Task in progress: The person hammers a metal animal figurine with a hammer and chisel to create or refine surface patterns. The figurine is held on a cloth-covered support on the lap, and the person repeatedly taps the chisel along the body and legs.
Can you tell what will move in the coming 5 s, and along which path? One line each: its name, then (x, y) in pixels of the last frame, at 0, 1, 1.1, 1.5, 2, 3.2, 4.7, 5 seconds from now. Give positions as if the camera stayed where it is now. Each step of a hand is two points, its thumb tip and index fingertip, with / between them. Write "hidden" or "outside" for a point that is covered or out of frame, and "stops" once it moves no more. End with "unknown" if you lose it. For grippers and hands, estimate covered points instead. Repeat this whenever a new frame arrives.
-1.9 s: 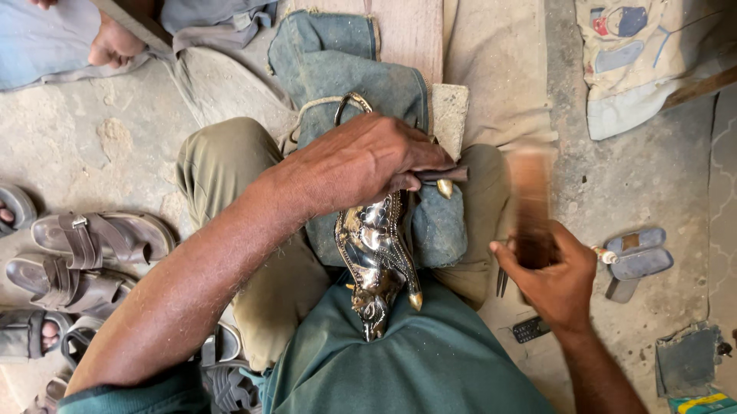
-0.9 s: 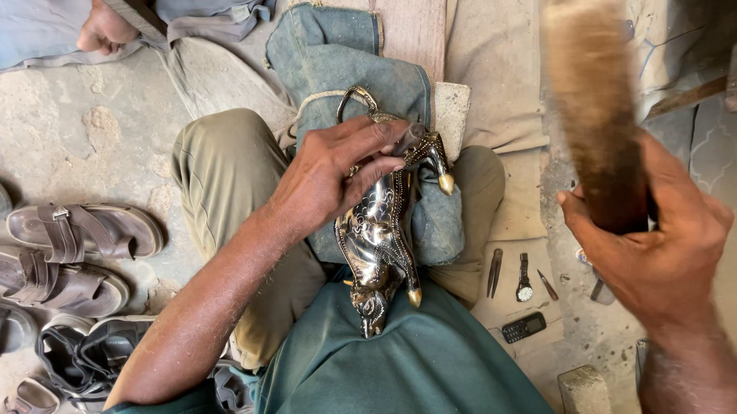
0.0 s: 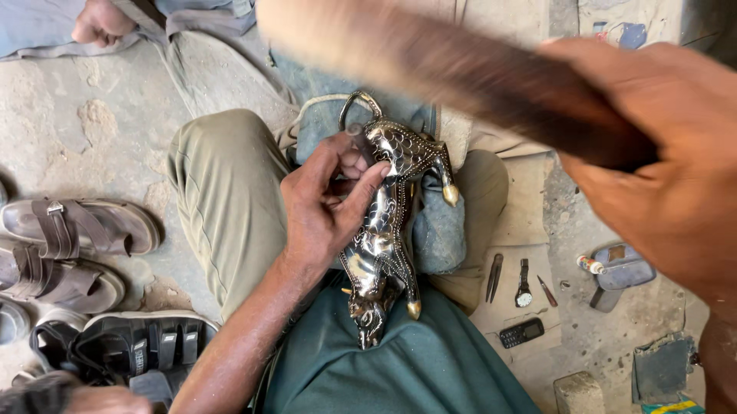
flat wooden mallet stick: (472, 80) (621, 163) (530, 211) (561, 244) (654, 198) (468, 38) (582, 175) (533, 213)
small steel chisel: (364, 147) (432, 176) (430, 180) (434, 196) (376, 142) (348, 154) (413, 172) (420, 182)
left hand: (387, 171)/(361, 137) (418, 195)/(439, 154) (417, 198)/(442, 161) (414, 201)/(444, 176) (384, 177)/(376, 130) (374, 174)/(346, 149) (402, 192)/(420, 151) (407, 199)/(429, 164)
right hand: (571, 150)/(557, 74) (545, 232)/(574, 202) (541, 239)/(567, 213) (534, 249)/(562, 229) (583, 228)/(621, 191) (505, 94)/(475, 37) (558, 236)/(581, 212) (552, 253)/(569, 239)

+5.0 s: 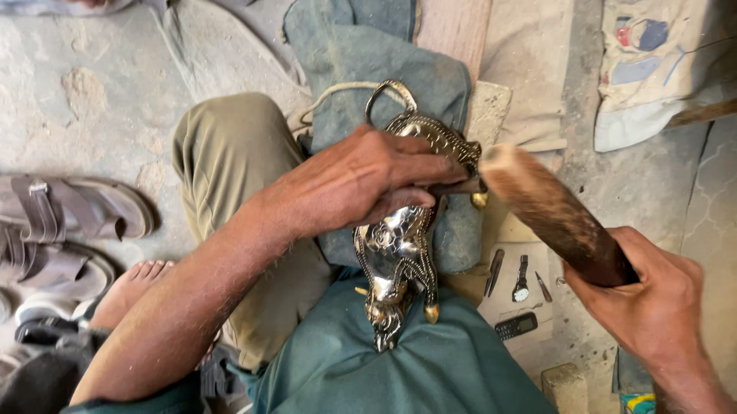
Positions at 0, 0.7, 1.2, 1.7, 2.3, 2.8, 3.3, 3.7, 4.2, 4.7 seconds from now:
flat wooden mallet stick: (556, 219) (682, 193) (604, 104) (515, 88) (565, 25) (487, 110) (693, 228) (694, 195) (549, 236) (677, 203)
small steel chisel: (455, 186) (407, 149) (417, 149) (406, 142) (370, 152) (402, 156) (438, 171) (445, 187) (443, 211) (393, 141)
left hand: (441, 205)/(464, 168) (412, 180)/(414, 133) (413, 181)/(413, 132) (409, 179)/(402, 129) (397, 175)/(372, 155) (413, 185)/(397, 141) (423, 195)/(442, 152) (428, 205)/(453, 166) (420, 208)/(452, 192) (401, 181)/(394, 133)
right hand: (574, 260)/(592, 248) (585, 246)/(601, 239) (612, 169)/(592, 147) (590, 106)/(574, 63) (525, 77)/(507, 26) (575, 145)/(574, 111) (641, 210)/(680, 198) (596, 245)/(615, 236) (579, 244)/(597, 237) (612, 205)/(649, 163)

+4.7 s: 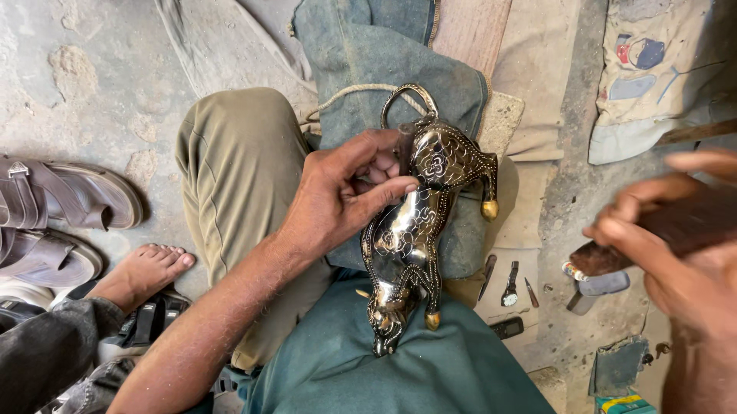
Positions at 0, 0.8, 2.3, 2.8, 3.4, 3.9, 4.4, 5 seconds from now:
flat wooden mallet stick: (679, 227) (634, 53) (507, 198) (635, 160) (648, 206) (677, 241) (601, 109) (513, 120)
small steel chisel: (404, 149) (380, 160) (375, 168) (411, 168) (405, 167) (411, 165) (421, 172) (384, 174)
left hand: (409, 190)/(405, 141) (399, 189)/(380, 156) (396, 193)/(389, 166) (426, 189)/(413, 149) (413, 202)/(407, 156) (413, 202)/(409, 150) (416, 205)/(419, 153) (402, 195)/(379, 163)
right hand: (616, 224)/(655, 186) (555, 102)/(555, 77) (479, 217)/(491, 201) (563, 213)/(576, 190) (587, 234)/(597, 213) (619, 241)/(665, 203) (612, 182)/(610, 144) (574, 130)/(556, 73)

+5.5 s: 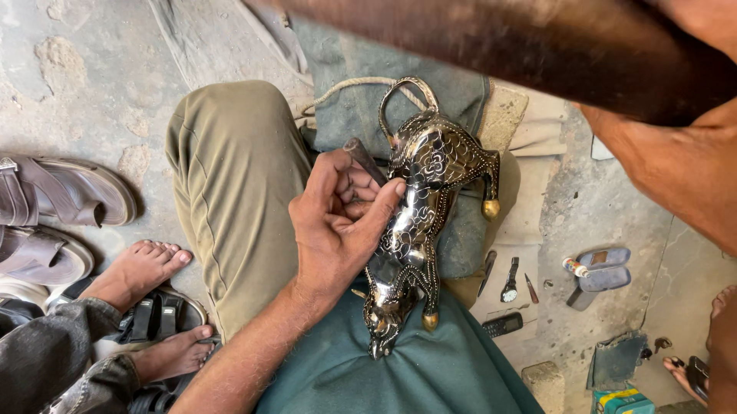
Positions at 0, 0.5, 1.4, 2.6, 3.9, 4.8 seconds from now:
flat wooden mallet stick: (530, 46) (525, 123) (519, 181) (671, 88) (570, 219) (707, 117)
small steel chisel: (367, 163) (397, 163) hidden (452, 147) (504, 197) (422, 148)
left hand: (398, 185)/(369, 164) (413, 191)/(397, 148) (414, 192)/(394, 174) (455, 182)/(447, 143) (470, 198)/(506, 183) (434, 180)/(419, 133)
right hand: (582, 117)/(569, 79) (602, 148)/(587, 82) (657, 213)/(657, 130) (633, 164)/(636, 130) (554, 251)/(578, 234) (617, 213)/(637, 213)

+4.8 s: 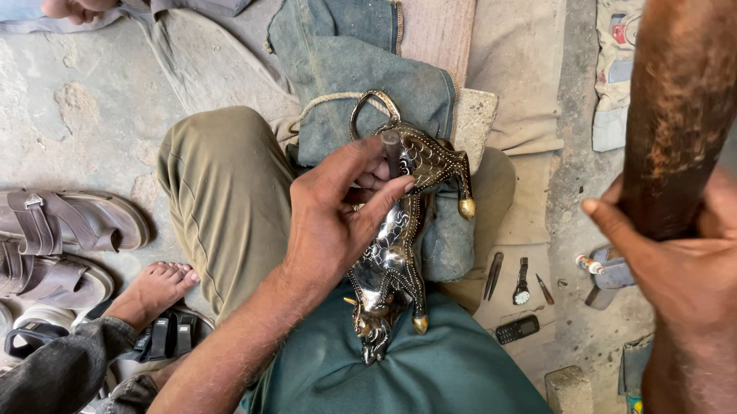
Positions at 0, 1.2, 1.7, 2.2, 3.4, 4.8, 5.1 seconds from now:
flat wooden mallet stick: (679, 103) (410, 60) (392, 144) (652, 47) (536, 140) hidden (681, 76)
small steel chisel: (393, 155) (383, 162) (369, 184) (352, 209) (418, 163) (388, 169) (407, 154)
left hand: (408, 185)/(388, 142) (403, 185)/(377, 158) (394, 197)/(372, 188) (395, 187)/(366, 178) (418, 193)/(411, 144) (407, 192)/(383, 152) (416, 190)/(401, 141)
right hand: (602, 206)/(622, 205) (565, 136)/(526, 63) (555, 151)/(500, 76) (599, 125)/(627, 38) (605, 168)/(591, 120) (605, 137)/(625, 110) (588, 140)/(616, 113)

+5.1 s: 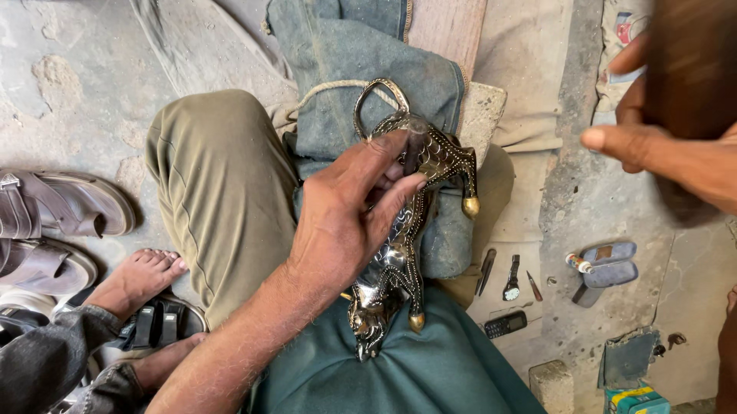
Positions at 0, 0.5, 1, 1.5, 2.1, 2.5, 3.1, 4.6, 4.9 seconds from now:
flat wooden mallet stick: (691, 80) (690, 106) (629, 172) (686, 239) (561, 151) (568, 167) (581, 193) (684, 206) (692, 195)
small steel chisel: (412, 148) (438, 153) (468, 185) (442, 160) (426, 163) (412, 159) (477, 170) (404, 152) (400, 151)
left hand: (419, 186)/(407, 135) (428, 186)/(427, 141) (442, 207)/(465, 168) (435, 192)/(437, 143) (422, 187)/(417, 146) (423, 187)/(407, 153) (446, 197)/(472, 156) (406, 190)/(401, 132) (407, 188)/(396, 135)
right hand: (592, 142)/(621, 116) (586, 190)/(595, 157) (564, 253)/(581, 236) (623, 230)/(666, 189) (634, 177)/(620, 152) (655, 156)/(669, 111) (577, 228)/(595, 211) (616, 209)/(647, 198) (632, 182)/(671, 152)

